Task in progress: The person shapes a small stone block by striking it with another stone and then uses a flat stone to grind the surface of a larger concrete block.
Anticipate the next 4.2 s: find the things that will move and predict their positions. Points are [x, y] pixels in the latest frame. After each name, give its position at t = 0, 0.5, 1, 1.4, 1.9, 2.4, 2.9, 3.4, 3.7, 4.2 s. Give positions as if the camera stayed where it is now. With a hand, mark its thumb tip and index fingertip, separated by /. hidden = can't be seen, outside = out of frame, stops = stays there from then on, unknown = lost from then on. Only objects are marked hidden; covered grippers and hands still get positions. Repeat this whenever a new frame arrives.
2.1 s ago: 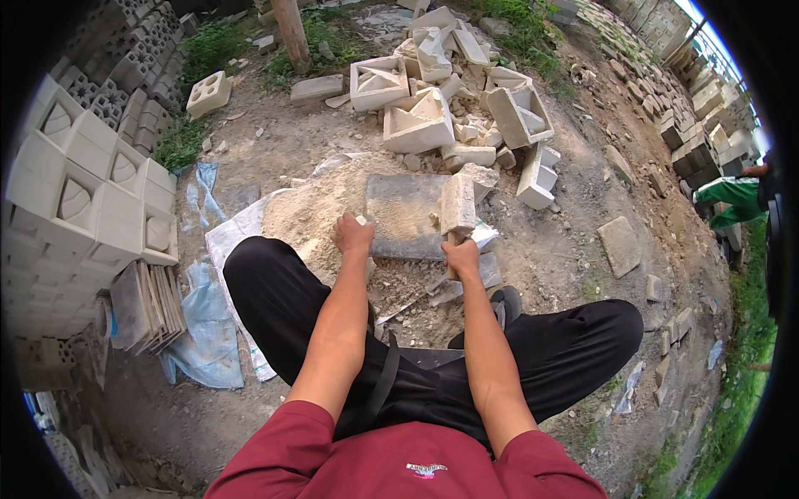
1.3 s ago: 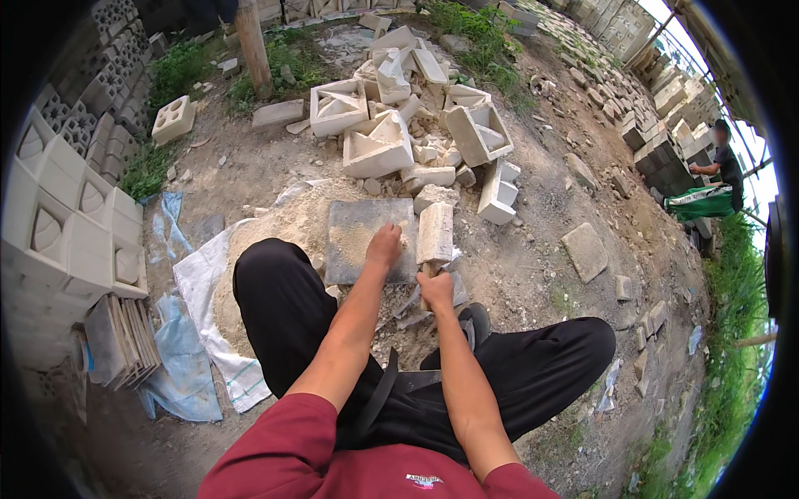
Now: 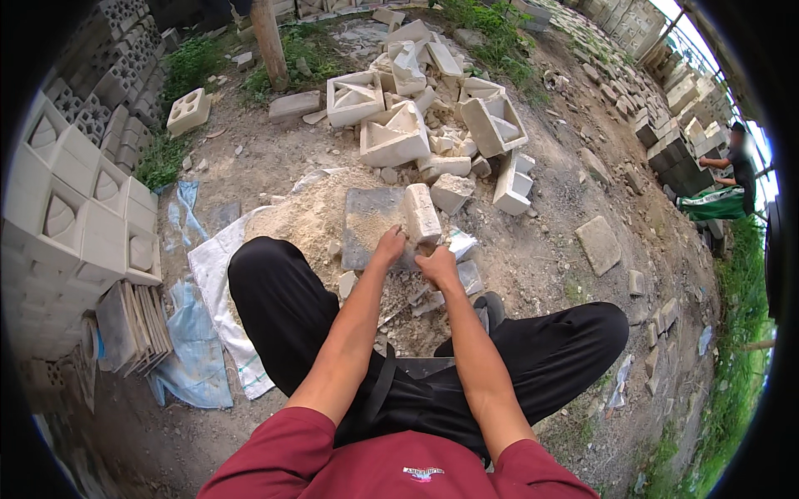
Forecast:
block-headed mallet with wooden handle: [422, 217] [411, 215] [409, 211] [405, 208] [399, 197] [406, 202] [413, 218] [397, 222] [410, 204] [411, 206]
left hand: [401, 232]/[402, 225] [394, 220]/[402, 227] [367, 214]/[381, 222] [354, 211]/[370, 214] [386, 260]/[364, 233] [389, 266]/[364, 233] [391, 264]/[365, 231] [387, 263]/[366, 235] [362, 245]/[347, 234] [354, 287]/[344, 276]
right hand: [418, 257]/[432, 255] [412, 258]/[425, 260] [400, 252]/[415, 252] [401, 248]/[416, 247] [399, 241]/[413, 236] [406, 247]/[421, 243] [408, 254]/[423, 248] [403, 257]/[418, 250] [405, 249]/[419, 248] [405, 248]/[417, 248]

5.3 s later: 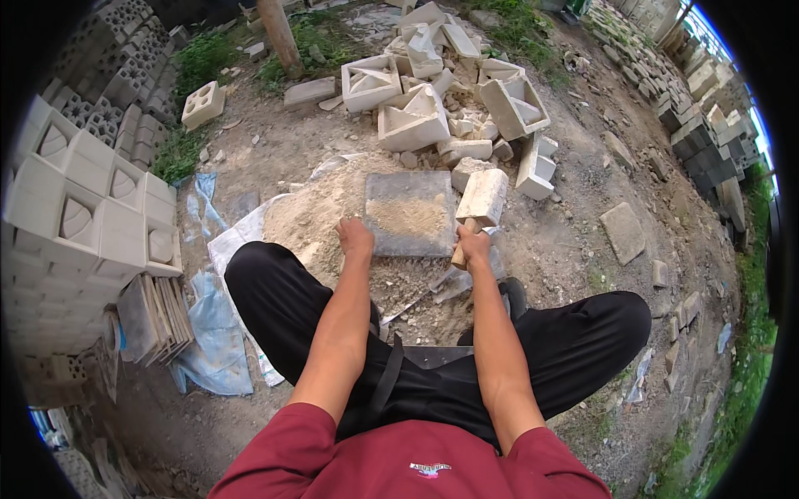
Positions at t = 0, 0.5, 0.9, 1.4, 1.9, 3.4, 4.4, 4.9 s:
block-headed mallet with wooden handle: [481, 203] [475, 209] [450, 207] [451, 191] [460, 190] [440, 208] [445, 194] [421, 208]
small pale stone chunk: hidden [425, 216] [425, 219] [427, 222] [427, 221] [408, 212] [385, 208] [357, 213]
left hand: [364, 230]/[361, 227] [416, 211]/[412, 215] [427, 220]/[420, 212] [423, 222]/[415, 224] [422, 222]/[414, 224] [412, 221]/[401, 214] [388, 212]/[376, 211] [364, 212]/[352, 216]
right hand: [459, 227]/[460, 234] [454, 239]/[457, 247] [443, 245]/[454, 246] [439, 235]/[453, 227] [448, 231]/[460, 226] [436, 246]/[451, 238] [441, 236]/[453, 236] [421, 251]/[439, 239]

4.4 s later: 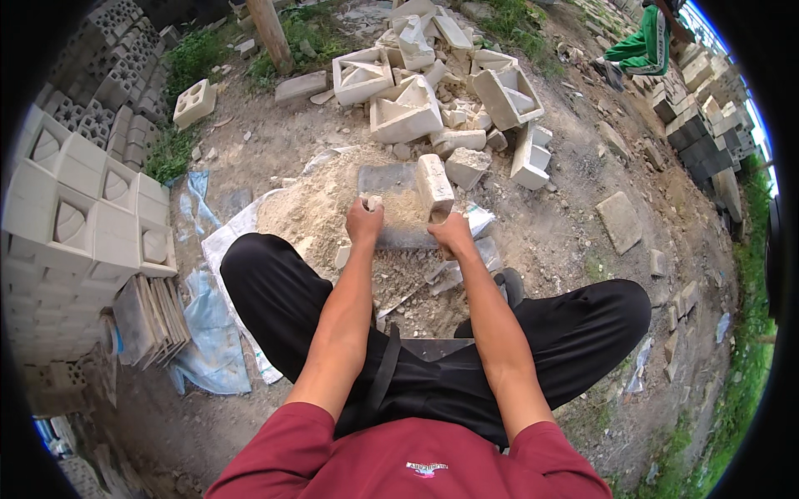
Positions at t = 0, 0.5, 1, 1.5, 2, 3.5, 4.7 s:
block-headed mallet with wooden handle: [434, 186] [410, 201] [451, 191] [440, 190] [439, 182] [423, 194] [426, 200]
small pale stone chunk: [373, 202] [345, 208] [393, 209] [414, 212] [392, 203] [404, 214] [409, 217]
left hand: [377, 206]/[365, 206] [353, 207]/[341, 212] [398, 214]/[384, 205] [410, 211]/[405, 212] [392, 209]/[391, 204] [399, 218]/[399, 209] [407, 223]/[409, 215]
right hand: [432, 228]/[444, 228] [412, 244]/[430, 231] [430, 229]/[444, 236] [429, 232]/[442, 233] [427, 226]/[440, 223] [424, 235]/[436, 235] [424, 234]/[439, 236]

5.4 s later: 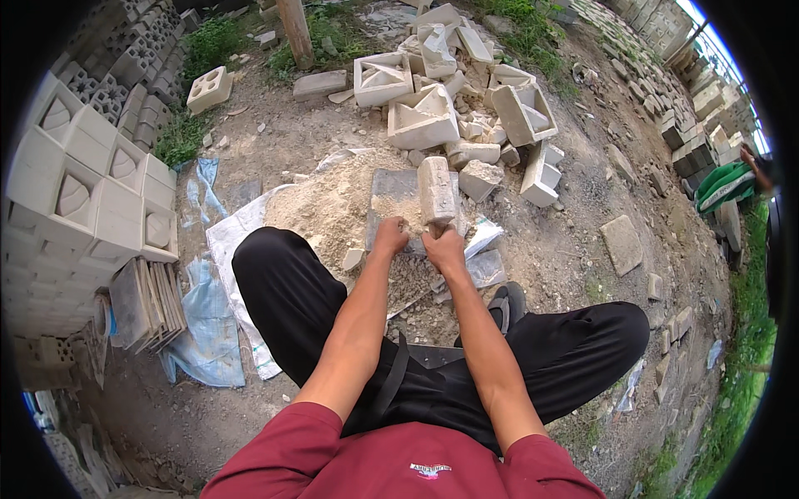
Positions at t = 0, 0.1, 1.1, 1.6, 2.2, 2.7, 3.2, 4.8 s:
block-headed mallet with wooden handle: [436, 193] [442, 198] [437, 204] [429, 197] [422, 210] [444, 206] [441, 204] [456, 248]
small pale stone chunk: [407, 227] [407, 226] [406, 219] [407, 219] [387, 215] [389, 210] [411, 101] [397, 89]
left hand: [407, 230]/[407, 224] [416, 232]/[417, 227] [411, 225]/[408, 215] [407, 224]/[404, 213] [393, 214]/[386, 206] [391, 212]/[385, 204] [420, 111]/[413, 97] [401, 88]/[394, 82]
right hand: [424, 234]/[438, 238] [432, 237]/[444, 240] [433, 239]/[448, 243] [426, 235]/[442, 238] [420, 248]/[441, 242] [437, 235]/[449, 241] [437, 237]/[452, 241] [434, 253]/[445, 255]

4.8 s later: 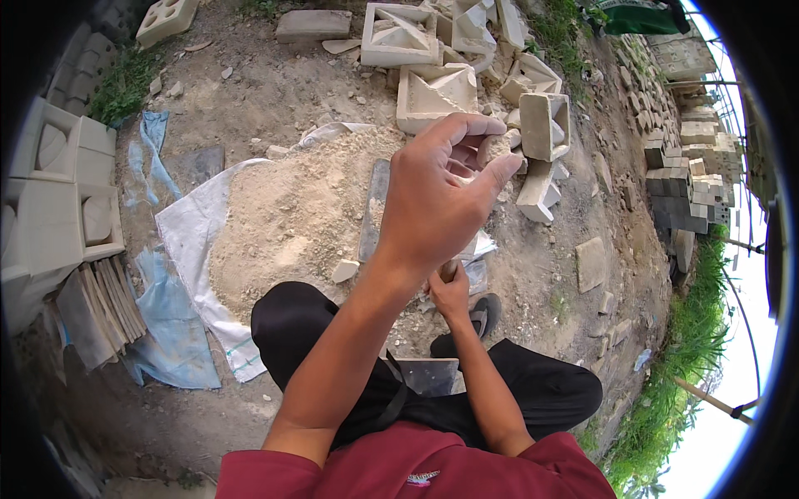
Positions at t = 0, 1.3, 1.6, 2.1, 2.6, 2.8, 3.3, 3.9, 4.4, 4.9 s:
block-headed mallet with wooden handle: [449, 264] [479, 234] [457, 236] [469, 231] [457, 224] [439, 230] [428, 221] [384, 235] [402, 227] [402, 232]
small pale stone chunk: [497, 151] [472, 98] [461, 99] [452, 101] [427, 96] [428, 95] [461, 91] [434, 133] [443, 282] outside
left hand: [507, 159]/[490, 131] [489, 114]/[471, 93] [478, 113]/[463, 95] [469, 106]/[450, 86] [441, 94]/[429, 78] [441, 89]/[428, 74] [476, 95]/[461, 80] [453, 135]/[425, 107] [465, 297]/[438, 236] unknown
right hand: [427, 268]/[434, 267] [444, 278]/[446, 281] [439, 283]/[441, 289] [441, 279]/[441, 284] [428, 271]/[429, 276] [420, 277]/[424, 284] [414, 276]/[419, 279] [387, 283]/[394, 278] [390, 274]/[397, 266] [378, 269]/[385, 262]

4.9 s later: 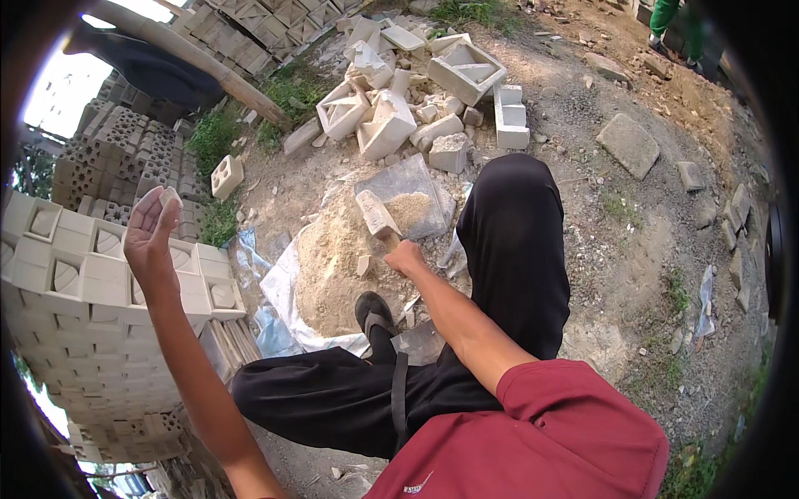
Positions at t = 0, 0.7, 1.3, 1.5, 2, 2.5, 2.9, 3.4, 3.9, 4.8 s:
block-headed mallet with wooden handle: [377, 217] [435, 165] [498, 182] [498, 182] [498, 182] [498, 182] [498, 182] [509, 179] [514, 182] [406, 190]
flat grey square slab: [408, 201] [408, 201] [401, 204] [389, 196] [347, 181] [408, 199] stops
small pale stone chunk: [170, 198] [301, 205] hidden hidden hidden hidden hidden [398, 209] [428, 210] [406, 208]
left hand: [168, 201]/[158, 187] [303, 214]/[301, 197] [316, 216]/[316, 203] [310, 220]/[308, 207] [292, 211]/[286, 199] [290, 218]/[285, 206] [314, 220]/[314, 209] [401, 209]/[395, 207] [426, 205]/[423, 210] [384, 212]/[398, 215]
right hand: [383, 255]/[399, 251] [441, 207]/[458, 207] [435, 215]/[448, 224] [423, 191]/[430, 196] [362, 181]/[373, 178] [439, 210]/[443, 209] [465, 203]/[480, 204] [500, 210]/[524, 209] [504, 210]/[520, 213] [423, 229]/[437, 224]

